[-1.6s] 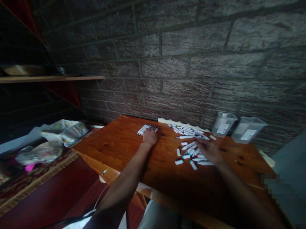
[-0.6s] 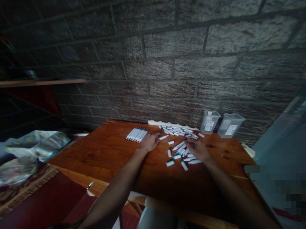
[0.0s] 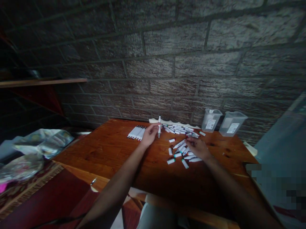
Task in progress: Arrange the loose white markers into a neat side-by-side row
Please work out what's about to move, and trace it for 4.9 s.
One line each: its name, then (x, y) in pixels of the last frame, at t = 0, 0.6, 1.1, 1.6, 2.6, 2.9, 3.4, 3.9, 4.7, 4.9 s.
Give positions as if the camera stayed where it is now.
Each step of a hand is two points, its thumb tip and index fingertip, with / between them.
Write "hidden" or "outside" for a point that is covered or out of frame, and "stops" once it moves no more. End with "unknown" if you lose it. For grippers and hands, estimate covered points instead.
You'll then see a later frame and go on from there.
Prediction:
white marker: (159, 127) (153, 127) (156, 134) (153, 134) (148, 132) (152, 134) (156, 135) (156, 136) (147, 132) (147, 133)
left hand: (159, 127)/(160, 123) (156, 127)/(154, 130) (156, 136)/(154, 134) (151, 134)/(151, 135) (148, 133)/(147, 135) (151, 134)/(152, 135) (155, 138)/(157, 138) (155, 137)/(156, 137) (148, 134)/(147, 134) (147, 134)/(146, 134)

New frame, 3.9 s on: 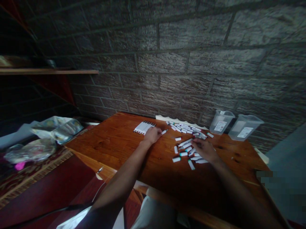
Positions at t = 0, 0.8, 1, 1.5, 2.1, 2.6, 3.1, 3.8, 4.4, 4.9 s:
white marker: (163, 132) (154, 128) (154, 129) (152, 130) (152, 130) (152, 130) (152, 130) (152, 130) (152, 130) hidden
white marker: (185, 142) (185, 142) (185, 142) (185, 142) (185, 142) (185, 142) (185, 142) (184, 138) (180, 130) (167, 123)
left hand: (161, 133)/(162, 134) (154, 130)/(153, 130) (153, 130)/(152, 130) (171, 133)/(169, 135) (141, 122)/(140, 123) (144, 124)/(140, 125) (152, 124)/(148, 121) (180, 142)/(178, 143) (176, 134)/(178, 132) (168, 126)/(168, 124)

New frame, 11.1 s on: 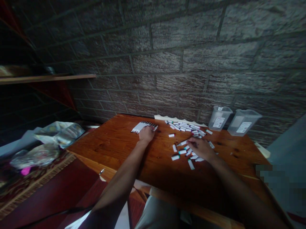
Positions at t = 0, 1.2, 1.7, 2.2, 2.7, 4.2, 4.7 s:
white marker: (182, 143) (182, 143) (182, 143) (182, 143) (182, 141) (170, 134) (168, 137)
white marker cap: (172, 135) (172, 135) (171, 135) (186, 136) (186, 136) hidden hidden
left hand: (153, 131)/(154, 130) (154, 130)/(155, 129) (171, 139)/(175, 135) (175, 138)/(177, 136) (177, 144)/(176, 144) (165, 135)/(170, 134) (167, 135)/(167, 134)

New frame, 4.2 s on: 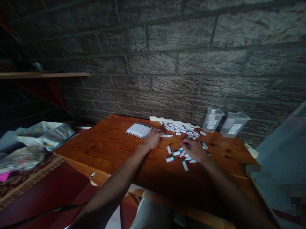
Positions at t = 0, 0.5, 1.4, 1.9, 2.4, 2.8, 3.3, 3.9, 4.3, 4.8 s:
white marker: (166, 135) (163, 139) (162, 134) (159, 141) (159, 133) (158, 134) (155, 132) (152, 130) stops
left hand: (160, 137)/(166, 136) (162, 136)/(162, 136) (155, 135)/(161, 134) (158, 135)/(162, 137) (158, 135)/(159, 134) (157, 135)/(158, 135) (154, 134)/(154, 134) (151, 132)/(150, 133) stops

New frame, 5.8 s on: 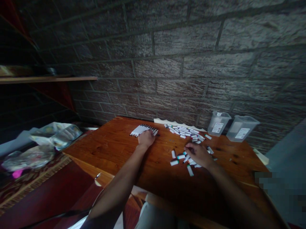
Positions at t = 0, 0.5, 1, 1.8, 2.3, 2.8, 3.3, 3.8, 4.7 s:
white marker cap: (174, 154) (174, 154) (174, 154) (174, 154) (174, 151) (178, 146) (180, 147) (180, 149) (180, 150)
white cap with green rim: (174, 163) (174, 163) (174, 163) (174, 163) (177, 157) (180, 155) stops
left hand: (153, 136)/(152, 135) (155, 135)/(152, 133) (155, 134)/(153, 132) (175, 153)/(176, 150) (174, 160)/(177, 151) (176, 148)/(179, 145) (177, 151)/(179, 149) (178, 153)/(181, 149) (179, 145)/(180, 144)
right hand: (186, 147)/(184, 149) (185, 148)/(184, 150) (185, 148)/(184, 150) (186, 147)/(184, 150) (185, 148)/(184, 149) (193, 140)/(191, 140) (189, 146)/(189, 149) (189, 146)/(191, 147) (190, 139)/(194, 137)

